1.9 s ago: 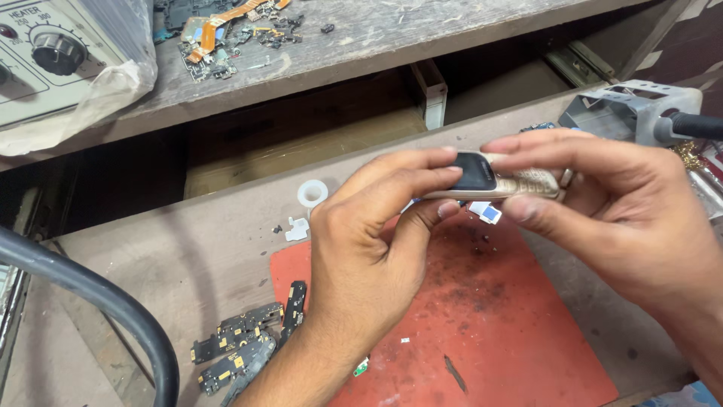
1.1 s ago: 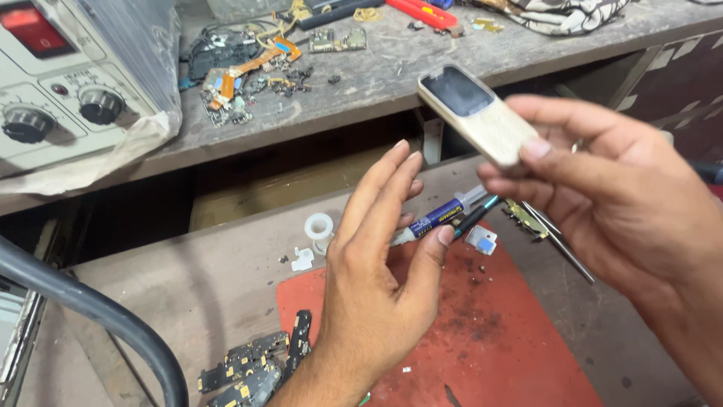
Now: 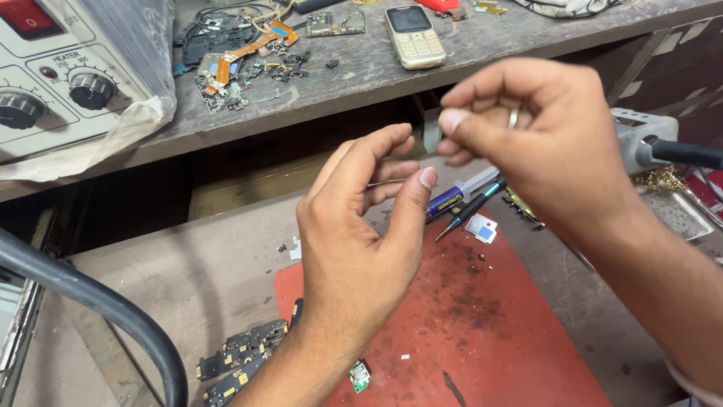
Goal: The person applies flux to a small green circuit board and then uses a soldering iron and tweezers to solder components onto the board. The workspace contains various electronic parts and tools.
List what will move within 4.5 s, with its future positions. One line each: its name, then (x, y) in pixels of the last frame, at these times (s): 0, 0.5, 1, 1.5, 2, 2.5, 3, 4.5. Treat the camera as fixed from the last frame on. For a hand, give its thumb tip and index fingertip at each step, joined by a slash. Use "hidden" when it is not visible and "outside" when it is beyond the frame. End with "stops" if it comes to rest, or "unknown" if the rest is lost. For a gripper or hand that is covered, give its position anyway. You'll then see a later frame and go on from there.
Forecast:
small green circuit board with USB ports: (358, 373) (358, 373) (353, 378) (408, 248) (450, 261) (450, 261) (448, 266) (437, 287)
left hand: (424, 172)/(407, 130) (419, 217)/(417, 201) (322, 341)/(352, 344) (392, 248)/(395, 231) (427, 244)/(437, 228) (421, 255)/(432, 247) (413, 256)/(430, 243) (430, 305)/(426, 271)
right hand: (454, 119)/(449, 109) (442, 197)/(430, 175) (400, 264)/(394, 257) (418, 269)/(407, 249) (478, 277)/(445, 232) (480, 277)/(457, 245) (480, 277)/(457, 246) (449, 260)/(432, 248)

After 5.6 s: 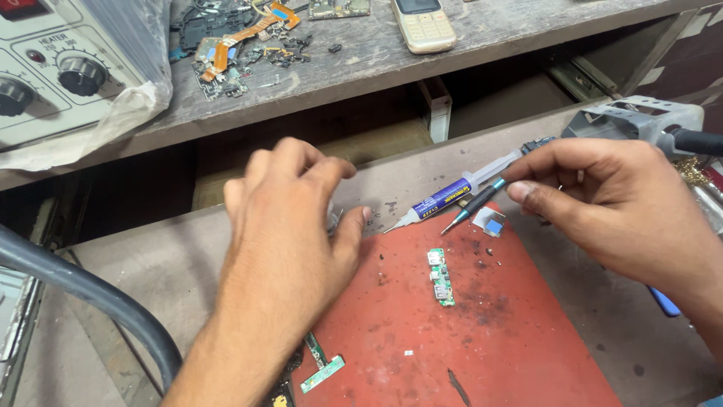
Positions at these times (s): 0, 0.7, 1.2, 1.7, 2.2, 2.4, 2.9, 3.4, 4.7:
flux syringe with purple label: (455, 192) (452, 137) (535, 153) (555, 160) (535, 184) (534, 187) (539, 189) (538, 192) (536, 213)
left hand: (358, 220)/(347, 180) (408, 195)/(404, 167) (479, 229)/(472, 194) (437, 253)/(452, 225) (445, 317)/(431, 269) (452, 317)/(438, 258) (454, 319)/(440, 253) (452, 319)/(439, 256) (448, 320)/(437, 259)
right hand: (522, 192)/(513, 180) (525, 163)/(572, 83) (522, 186)/(636, 35) (521, 202)/(663, 40) (515, 213)/(615, 100) (516, 210)/(618, 103) (520, 208)/(620, 109) (519, 215)/(617, 116) (520, 241)/(607, 123)

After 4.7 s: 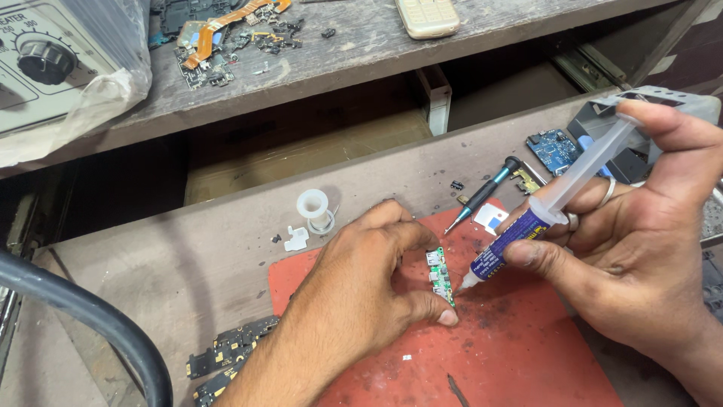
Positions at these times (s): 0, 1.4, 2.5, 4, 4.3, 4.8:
flux syringe with purple label: (541, 211) (544, 207) (536, 193) (616, 230) stops
left hand: (449, 322)/(437, 259) (452, 323)/(436, 257) (450, 318)/(435, 251) (665, 106)/(656, 96) (661, 107)/(651, 106) (666, 113)/(657, 108)
right hand: (524, 240)/(619, 117) (530, 235)/(633, 115) (524, 212)/(541, 163) outside outside outside/(722, 158)

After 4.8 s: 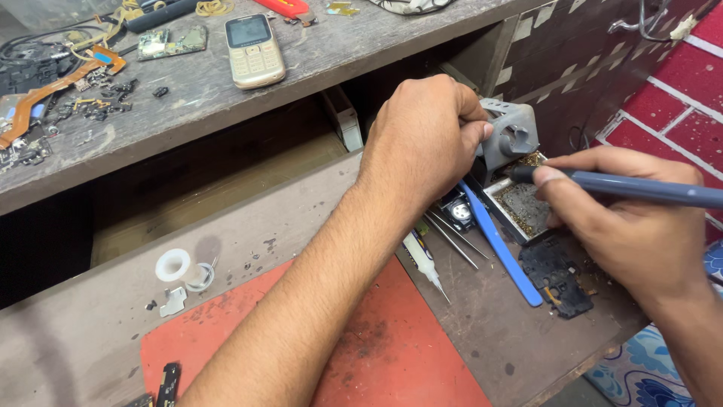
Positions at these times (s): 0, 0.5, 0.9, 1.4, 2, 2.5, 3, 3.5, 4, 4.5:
small green circuit board with USB ports: hidden hidden hidden hidden hidden hidden hidden hidden (346, 320) (345, 293)
blue and black soldering iron: (604, 184) (607, 185) (619, 185) (623, 190) (634, 195) (633, 194) (631, 201) (690, 191) (678, 193) (554, 245)
left hand: (488, 128)/(483, 123) (493, 126)/(489, 123) (501, 129)/(496, 124) (509, 126)/(504, 124) (512, 127)/(505, 123) (514, 126)/(509, 119) (516, 125)/(508, 120) (514, 126)/(507, 122) (482, 125)/(492, 102) (370, 328)/(355, 272)
right hand: (543, 172)/(545, 162) (547, 173)/(540, 162) (565, 169)/(565, 152) (569, 169)/(567, 151) (580, 178)/(577, 160) (575, 177)/(567, 169) (569, 178)/(575, 158) (707, 172)/(665, 188) outside/(669, 174) (515, 266)/(496, 241)

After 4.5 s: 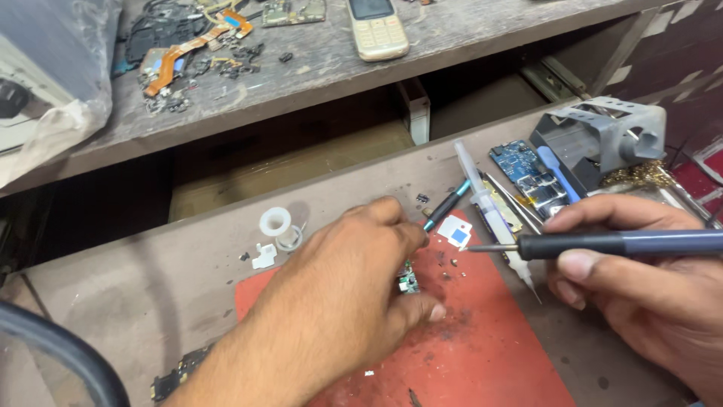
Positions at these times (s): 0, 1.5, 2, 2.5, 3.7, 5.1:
small green circuit board with USB ports: (408, 278) (364, 285) (364, 285) (364, 285) (364, 285) (368, 297)
blue and black soldering iron: (627, 243) (660, 157) (649, 138) (635, 116) (592, 175) (514, 277)
metal tweezers: (515, 203) (515, 203) (458, 189) (382, 170) (323, 205) (350, 233)
left hand: (435, 314)/(418, 258) (502, 232)/(521, 236) (541, 209)/(561, 207) (344, 226)/(360, 163) (344, 243)/(333, 228) (374, 264)/(342, 276)
right hand: (579, 264)/(557, 238) (690, 192)/(669, 203) unknown

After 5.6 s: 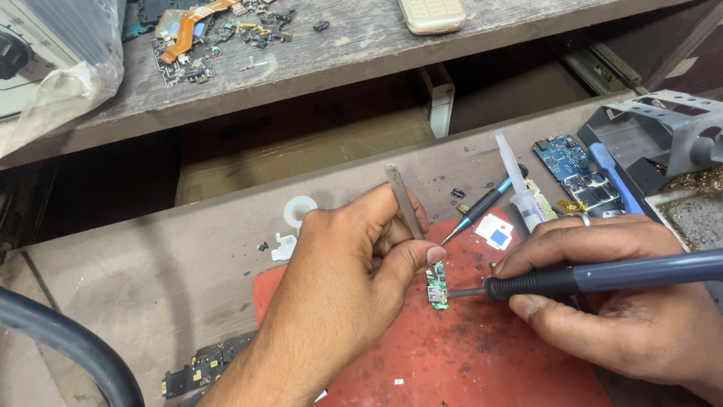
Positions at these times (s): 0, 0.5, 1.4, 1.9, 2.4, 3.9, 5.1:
blue and black soldering iron: (590, 277) (589, 255) stops
right hand: (527, 307)/(503, 284) (519, 289)/(510, 267) (514, 291)/(508, 269) (514, 289)/(508, 269) (516, 289)/(509, 269) (518, 289)/(512, 270) (519, 283)/(516, 264)

